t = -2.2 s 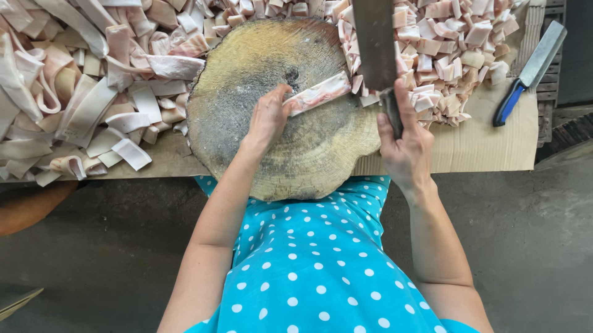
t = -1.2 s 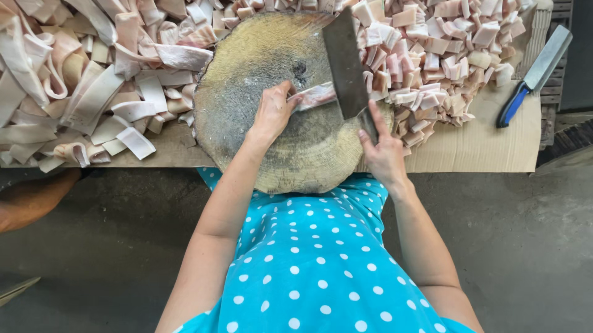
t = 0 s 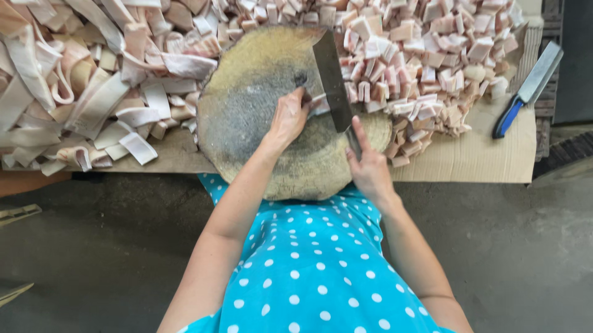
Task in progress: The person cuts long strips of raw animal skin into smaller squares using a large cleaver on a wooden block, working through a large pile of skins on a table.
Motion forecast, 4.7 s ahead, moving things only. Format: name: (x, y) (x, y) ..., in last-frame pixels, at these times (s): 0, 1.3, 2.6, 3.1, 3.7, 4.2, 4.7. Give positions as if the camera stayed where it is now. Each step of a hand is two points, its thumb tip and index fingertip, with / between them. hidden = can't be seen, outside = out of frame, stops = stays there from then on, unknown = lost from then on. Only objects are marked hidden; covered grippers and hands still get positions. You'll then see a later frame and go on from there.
large cleaver: (335, 89) (412, 70) (383, 53) (297, 79) (212, 79) (248, 66) (254, 67)
wide pinkish skin strip: (189, 66) (189, 66) (189, 66) (189, 66) (189, 66) (156, 60) (255, 121)
long curled skin strip: (100, 22) (100, 22) (100, 22) (100, 22) (100, 22) (99, 56) (181, 102)
left hand: (311, 103)/(307, 101) (372, 90)/(373, 39) (345, 86)/(345, 64) (168, 78)/(164, 63) (167, 72)/(170, 57) (181, 69)/(170, 53) (172, 91)/(157, 86)
right hand: (345, 147)/(357, 112) (394, 137)/(417, 103) (389, 113)/(408, 76) (315, 140)/(329, 103) (247, 132)/(243, 95) (272, 123)/(273, 85) (277, 122)/(281, 86)

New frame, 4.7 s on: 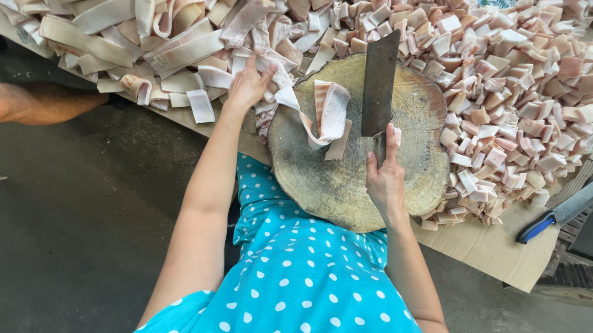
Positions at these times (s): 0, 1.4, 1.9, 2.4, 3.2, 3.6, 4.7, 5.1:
large cleaver: (379, 94) (376, 105) (378, 101) (375, 100) (376, 95) (387, 104) (402, 133) (500, 174)
wide pinkish skin strip: (332, 111) (332, 111) (332, 111) (332, 111) (332, 111) (332, 111) (365, 148) (411, 148)
long curled skin strip: (281, 85) (325, 134) stops
white skin strip: hidden hidden hidden (279, 55) (343, 87) stops
pale stamped skin strip: hidden hidden hidden hidden hidden (205, 47) (346, 111) (353, 115)
left hand: (276, 69)/(260, 56) (307, 69)/(317, 41) (297, 41)/outside (269, 71)/(262, 58) (339, 116)/(334, 86) (193, 55)/(189, 18) (376, 129)/(372, 111) (412, 143)/(418, 121)
right hand: (370, 153)/(394, 124) (366, 166)/(387, 137) (369, 166)/(390, 136) (366, 161)/(389, 131) (357, 159)/(383, 129) (377, 164)/(404, 134) (394, 194)/(421, 166) (462, 219)/(506, 206)

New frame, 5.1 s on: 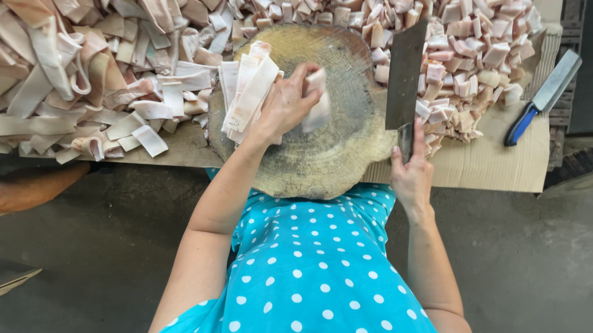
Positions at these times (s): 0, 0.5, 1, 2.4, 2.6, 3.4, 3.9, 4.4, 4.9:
large cleaver: (405, 85) (368, 84) (345, 83) (338, 85) (368, 84) (335, 79) (348, 65) (375, 86) (374, 84)
wide pinkish skin strip: (316, 100) (330, 102) (325, 103) (328, 103) (323, 97) (329, 101) (326, 102) hidden hidden
pale stamped skin strip: (252, 97) (252, 97) (252, 97) (252, 97) (252, 97) (252, 97) (259, 84) (257, 83) (334, 97)
left hand: (317, 94)/(314, 72) (314, 102)/(303, 92) (311, 103)/(303, 95) (321, 95)/(316, 90) (310, 100)/(318, 79) (325, 97)/(322, 83) (260, 102)/(252, 77) (246, 93)/(242, 92) (312, 96)/(307, 86)
right hand: (395, 144)/(423, 113) (373, 146)/(391, 113) (355, 145)/(365, 111) (348, 147)/(359, 113) (369, 143)/(387, 110) (346, 144)/(355, 108) (353, 143)/(373, 108) (376, 140)/(396, 111) (375, 150)/(394, 116)

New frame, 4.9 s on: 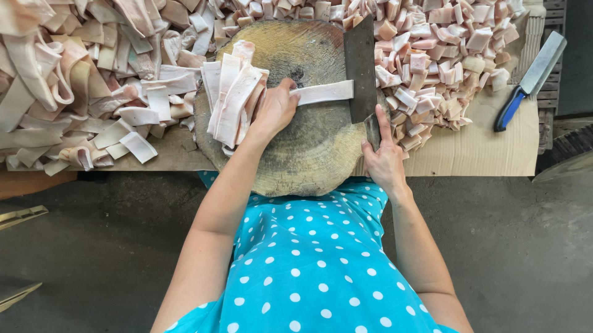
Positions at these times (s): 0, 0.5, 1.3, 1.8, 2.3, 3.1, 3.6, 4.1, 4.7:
large cleaver: (361, 78) (347, 56) (335, 73) (322, 76) (310, 57) (324, 91) (364, 78) (361, 73) (388, 49)
pale stamped skin strip: (322, 93) (321, 94) (309, 97) (310, 102) (310, 99) hidden hidden hidden hidden
pale pink skin strip: (239, 104) (239, 104) (239, 104) (239, 104) (239, 104) (245, 93) (327, 101) (333, 98) (319, 96)
left hand: (300, 93)/(295, 84) (286, 103)/(284, 95) (291, 100)/(287, 97) (298, 98)/(295, 94) (301, 97)/(298, 96) (247, 117)/(228, 96) (301, 98)/(298, 92) (307, 105)/(302, 96) (287, 102)/(283, 101)
right hand: (365, 144)/(383, 109) (352, 129)/(369, 96) (350, 130)/(362, 97) (336, 136)/(345, 101) (329, 137)/(340, 103) (341, 148)/(351, 118) (368, 137)/(387, 106) (367, 132)/(382, 100) (374, 124)/(407, 99)

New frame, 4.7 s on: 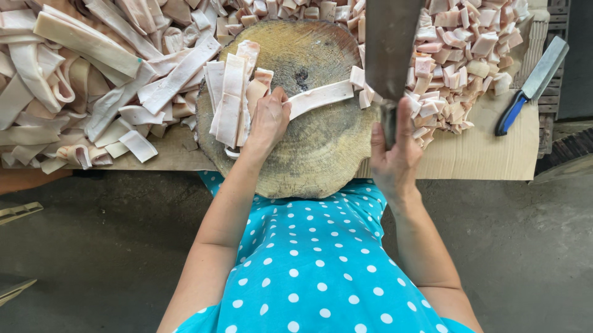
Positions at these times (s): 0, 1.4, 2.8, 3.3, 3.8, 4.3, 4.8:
large cleaver: (391, 51) (373, 54) (384, 53) (363, 58) (331, 76) (311, 96) (361, 80)
white skin strip: (232, 98) (232, 98) (232, 98) (232, 98) (232, 98) (216, 94) (257, 78)
left hand: (288, 102)/(284, 101) (293, 100)/(290, 95) (307, 98)/(304, 93) (310, 92)/(312, 88) (310, 97)/(308, 90) (233, 118)/(217, 103) (272, 92)/(271, 84)
right hand: (375, 125)/(409, 101) (377, 123)/(395, 88) (376, 134)/(406, 108) (370, 135)/(390, 102) (352, 137)/(363, 105) (331, 154)/(338, 122) (366, 143)/(383, 108)

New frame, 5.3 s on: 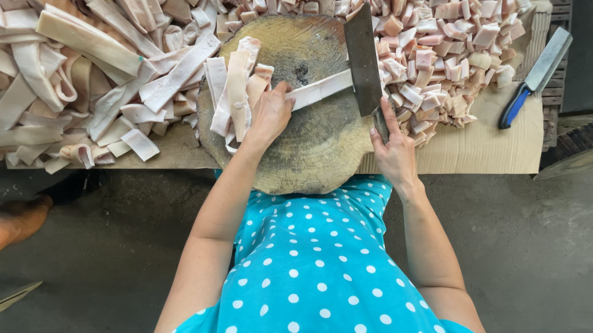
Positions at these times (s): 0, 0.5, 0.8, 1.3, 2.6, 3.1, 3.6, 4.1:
large cleaver: (365, 68) (336, 72) (373, 60) (350, 73) (331, 80) (313, 79) (320, 95) (377, 67)
white skin strip: (320, 90) (314, 95) (317, 96) (315, 95) (314, 101) (311, 102) (306, 105) hidden
cream skin strip: (239, 94) (239, 94) (239, 94) (239, 94) (239, 94) (239, 94) (211, 74) (222, 83)
left hand: (292, 101)/(288, 91) (287, 100)/(284, 94) (293, 99)/(294, 93) (298, 99)/(295, 93) (306, 97)/(305, 91) (306, 97)/(302, 89) (251, 99)/(242, 85) (241, 104)/(221, 84)
right hand: (370, 128)/(386, 93) (350, 134)/(358, 98) (377, 124)/(394, 90) (364, 136)/(376, 103) (349, 141)/(358, 107) (332, 142)/(335, 105) (344, 162)/(351, 128) (381, 132)/(399, 104)

